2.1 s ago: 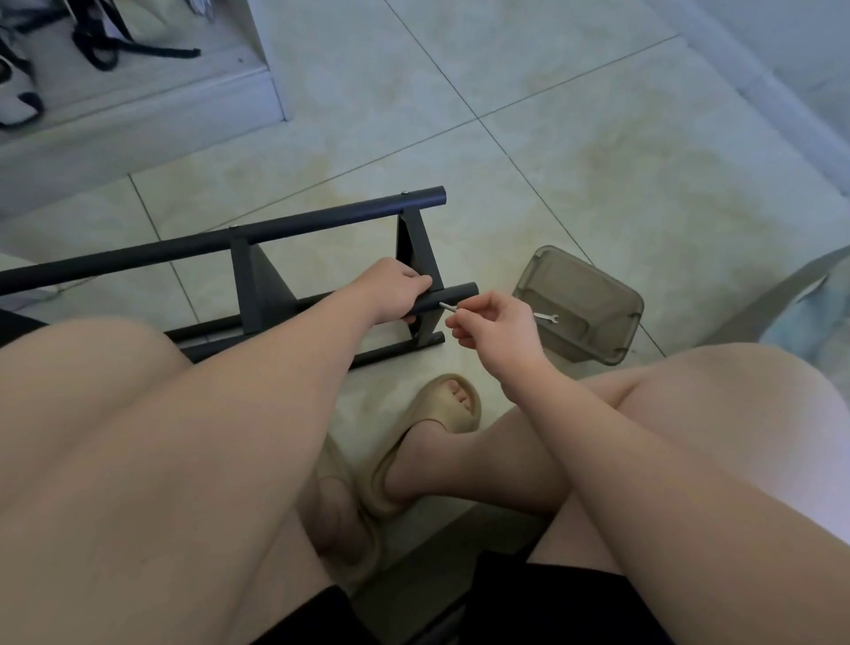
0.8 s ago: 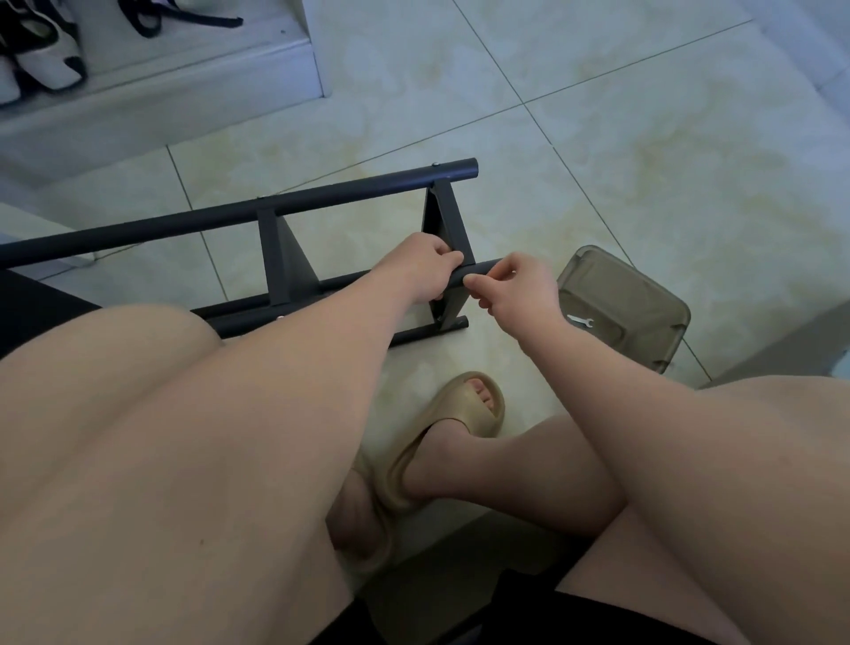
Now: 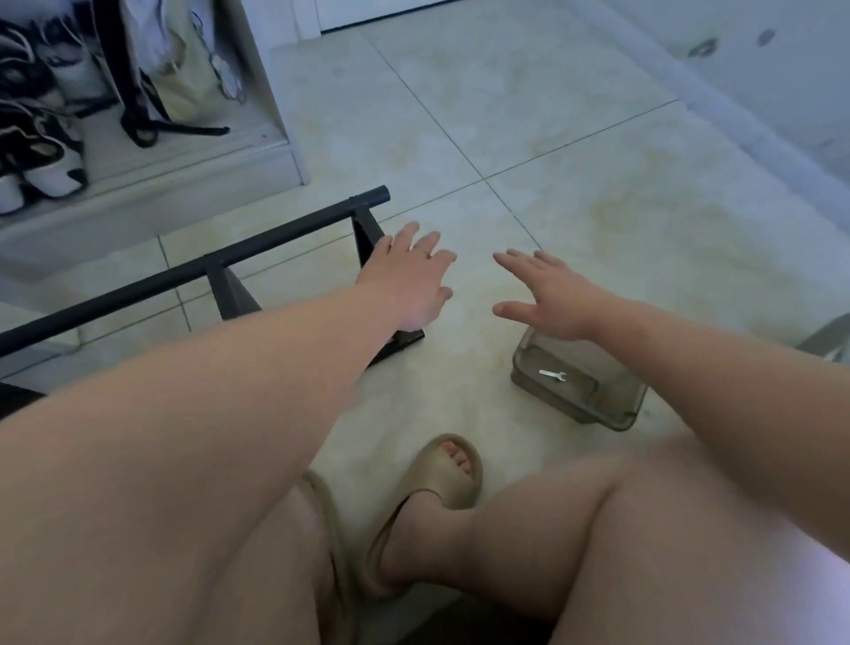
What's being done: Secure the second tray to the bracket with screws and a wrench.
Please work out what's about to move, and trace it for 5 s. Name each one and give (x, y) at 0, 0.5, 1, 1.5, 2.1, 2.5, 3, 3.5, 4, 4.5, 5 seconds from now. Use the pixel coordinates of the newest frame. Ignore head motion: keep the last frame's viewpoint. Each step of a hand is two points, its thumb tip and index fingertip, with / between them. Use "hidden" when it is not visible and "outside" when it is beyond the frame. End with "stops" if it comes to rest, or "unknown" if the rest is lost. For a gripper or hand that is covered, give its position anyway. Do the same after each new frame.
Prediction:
black metal tray rack: (234, 295) (234, 295) (234, 295) (234, 295) (234, 295) (234, 295) (205, 281) (213, 275) (253, 305) (271, 294) (277, 253)
small metal nut: hidden (586, 396) hidden hidden hidden hidden hidden hidden hidden hidden (369, 313)
left hand: (449, 282)/(451, 247) (519, 331)/(519, 300) (525, 357)/(517, 354) (528, 352)/(511, 349) (464, 237)/(463, 265) (395, 211)/(435, 260) (352, 277)/(346, 282) (356, 323)/(342, 309) (361, 376)/(358, 356) (371, 378)/(362, 357) (395, 322)/(399, 331)
right hand: (492, 306)/(497, 251) (565, 364)/(566, 327) (580, 402)/(575, 390) (585, 403)/(580, 394) (532, 262)/(533, 259) (415, 247)/(386, 223) (396, 272)/(395, 258) (401, 293)/(412, 286) (420, 368)/(443, 363) (421, 386)/(445, 278) (424, 359)/(430, 250)

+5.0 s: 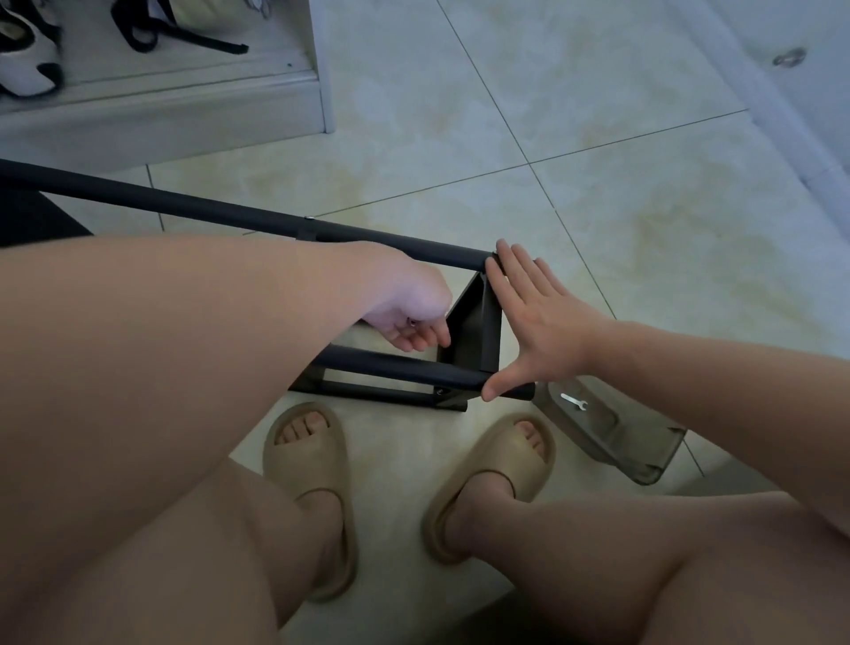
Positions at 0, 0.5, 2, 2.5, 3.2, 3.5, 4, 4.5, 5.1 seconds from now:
black metal tray rack: (312, 234) (312, 335) (325, 274) (328, 278) (334, 266) stops
small metal nut: (410, 322) (446, 316) hidden hidden hidden hidden hidden hidden hidden
left hand: (435, 334)/(439, 345) (438, 316)/(445, 316) (470, 393)/(480, 395) (467, 395)/(478, 401) (467, 397)/(470, 404) (462, 398)/(469, 404) stops
right hand: (474, 394)/(491, 255) (473, 392)/(490, 256) (472, 415)/(501, 288) (463, 425)/(497, 293) (462, 423)/(496, 291) (461, 421)/(495, 292) (457, 421)/(492, 291) stops

